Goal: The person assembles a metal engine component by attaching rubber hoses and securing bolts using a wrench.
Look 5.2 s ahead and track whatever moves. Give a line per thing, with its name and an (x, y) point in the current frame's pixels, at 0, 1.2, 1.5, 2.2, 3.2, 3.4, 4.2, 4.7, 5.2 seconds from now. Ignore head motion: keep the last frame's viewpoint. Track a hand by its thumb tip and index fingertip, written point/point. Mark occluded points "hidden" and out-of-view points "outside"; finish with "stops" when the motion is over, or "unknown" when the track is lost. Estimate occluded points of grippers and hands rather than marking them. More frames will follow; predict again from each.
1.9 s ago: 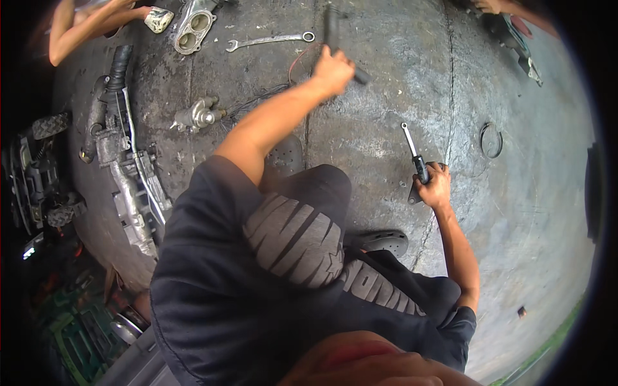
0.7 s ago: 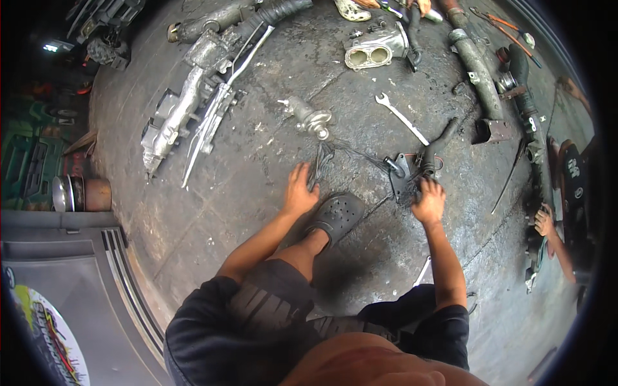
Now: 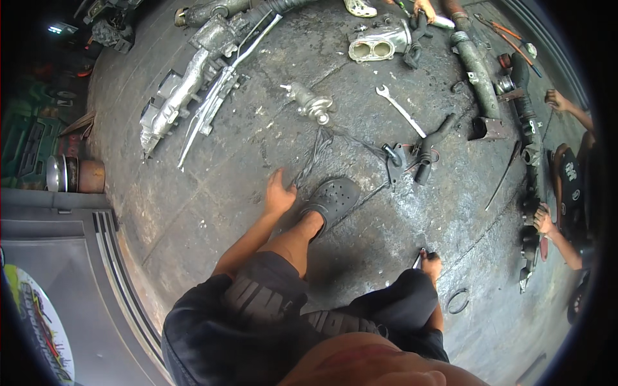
small silver ratcheting wrench: (419, 261) (496, 227) (436, 231) (436, 224) (415, 205) (435, 197) (439, 249) (440, 234) (442, 216)
left hand: (292, 186)/(281, 168) (295, 180)/(291, 167) (305, 174)/(301, 162) (301, 177)/(296, 166) (312, 158)/(309, 148) (336, 137)/(336, 126) (414, 179)/(429, 154) (410, 175)/(425, 151) (359, 150)/(367, 129)
right hand: (421, 252)/(428, 258) (493, 217)/(493, 215) (428, 223)/(433, 219) (431, 219)/(434, 214) (423, 204)/(423, 201) (430, 210)/(431, 208) (439, 249)/(441, 248) (435, 241)/(436, 241) (433, 225)/(435, 217)

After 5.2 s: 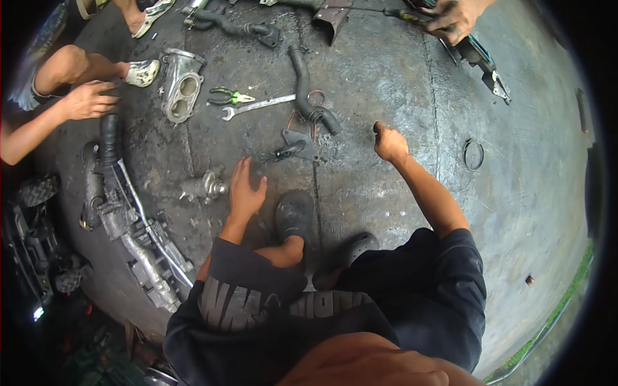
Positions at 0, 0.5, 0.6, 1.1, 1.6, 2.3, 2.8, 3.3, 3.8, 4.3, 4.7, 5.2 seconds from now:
small silver ratcheting wrench: (378, 136) (376, 109) (379, 120) (383, 171) (356, 129) (365, 138) (382, 155) (349, 100) (322, 95) (413, 95) (349, 178) (395, 216)
silver metal canister with black hoses: (212, 18) (212, 18) (212, 18) (212, 18) (212, 18) (195, 5) (237, 11) (256, 67) (281, 91) (296, 83) (291, 120) (287, 116)
dark metal flange with pipe stub: (266, 35) (266, 35) (266, 35) (266, 35) (266, 35) (264, 32) (263, 0) (265, 2) (315, 43) (347, 78) (355, 217) (393, 220)
left hand: (263, 179)/(249, 159) (220, 146)/(203, 134) (226, 139)/(211, 125) (249, 99)/(244, 79) (246, 103)/(243, 83) (253, 39)/(248, 20) (248, 4)/(247, 4) outside/(273, 9) (283, 32)/(302, 47) (311, 108)/(310, 96) (313, 179)/(321, 165) (267, 158)/(269, 150)
right hand: (382, 141)/(378, 131) (378, 102)/(377, 91) (380, 110)/(380, 100) (385, 167)/(388, 153) (359, 130)/(363, 123) (359, 136)/(365, 137) (388, 141)/(384, 142) (329, 88)/(331, 91) (297, 86)/(309, 75) (388, 85)/(390, 81) (328, 205)/(339, 190) (390, 224)/(393, 214)

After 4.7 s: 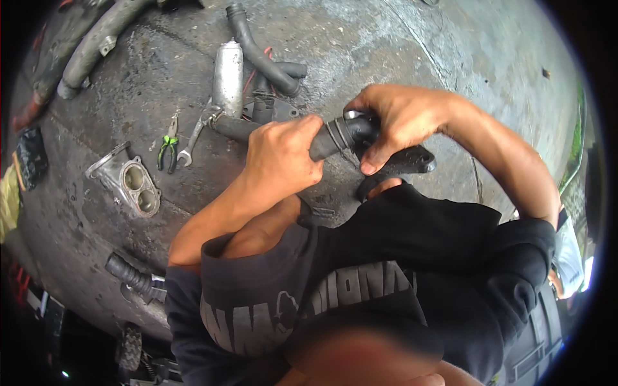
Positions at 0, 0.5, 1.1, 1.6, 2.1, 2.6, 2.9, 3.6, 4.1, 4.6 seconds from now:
small silver ratcheting wrench: (355, 118) (422, 111) (323, 73) (301, 95) (275, 123) (272, 73) (260, 74) (263, 76) (266, 79) (268, 81)
silver metal canister with black hoses: (237, 111) (228, 115) (205, 107) (214, 94) (212, 123) (205, 119) (209, 112) stops
dark metal flange with pipe stub: (396, 154) (420, 116) (325, 83) (335, 78) stops
left hand: (317, 149)/(313, 130) (255, 177)/(249, 168) (168, 86)/(164, 79) (147, 130)/(156, 84) (170, 128)/(205, 102) (199, 115)/(197, 115) (221, 110)/(207, 112) (219, 111)/(204, 112) (224, 110)/(205, 112) (228, 114)/(209, 113)
right hand: (362, 168)/(355, 138) (424, 122)/(419, 110) (321, 92)/(318, 63) (243, 112)/(244, 94) (242, 85)/(240, 93) (258, 75)/(262, 74) (246, 85)/(258, 79) (247, 86)/(258, 88) (252, 88)/(257, 90) (252, 89)/(258, 95)

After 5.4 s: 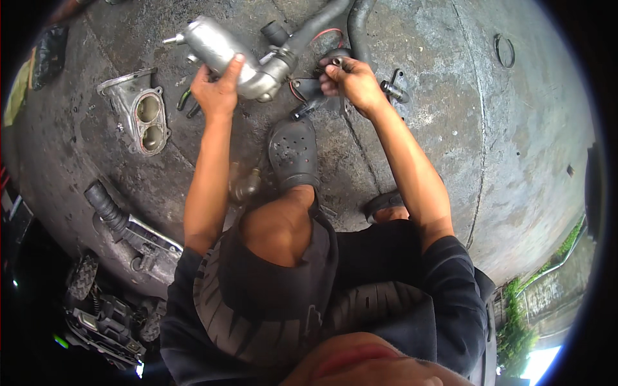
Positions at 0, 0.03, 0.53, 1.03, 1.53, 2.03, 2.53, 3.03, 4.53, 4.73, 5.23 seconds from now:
small silver ratcheting wrench: (341, 85) (338, 85) (303, 61) (257, 59) (258, 60) (258, 58) (257, 54) (258, 54) hidden (240, 64) (290, 58)
silver metal canister with black hoses: (241, 66) (236, 66) (232, 65) (225, 64) (225, 64) (225, 61) (224, 61) (226, 61) (236, 62) (234, 57) (239, 65)
left hand: (253, 61)/(234, 56) (241, 58)/(226, 56) (247, 68)/(227, 47) (240, 58)/(237, 50) (243, 54)/(238, 50) (243, 50)/(237, 49) (243, 49)/(236, 48) (243, 48)/(240, 47) (274, 72)/(247, 46) (273, 78)/(251, 52) (272, 77)/(253, 52)
right hand: (325, 68)/(320, 65) (321, 71)/(318, 67) (292, 67)/(294, 58) (257, 64)/(260, 54) (256, 65)/(255, 61) (255, 59)/(258, 58) (255, 56)/(267, 54) (256, 56)/(269, 54) (208, 33)/(214, 22) (192, 106)/(197, 92) (300, 78)/(302, 73)

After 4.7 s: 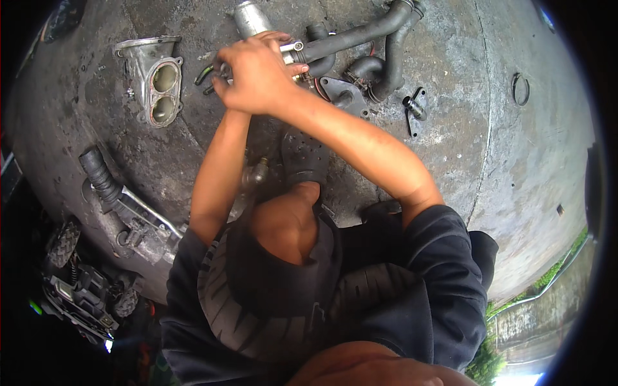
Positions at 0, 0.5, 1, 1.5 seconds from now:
small silver ratcheting wrench: (278, 50) (325, 55) (291, 19) (250, 44)
left hand: (304, 71)/(288, 40) (304, 69)/(289, 40) (300, 66)/(289, 42) (287, 59)/(283, 56)
right hand: (219, 82)/(227, 68) (331, 77)/(334, 72) (281, 44)/(287, 13) (269, 59)/(262, 38)

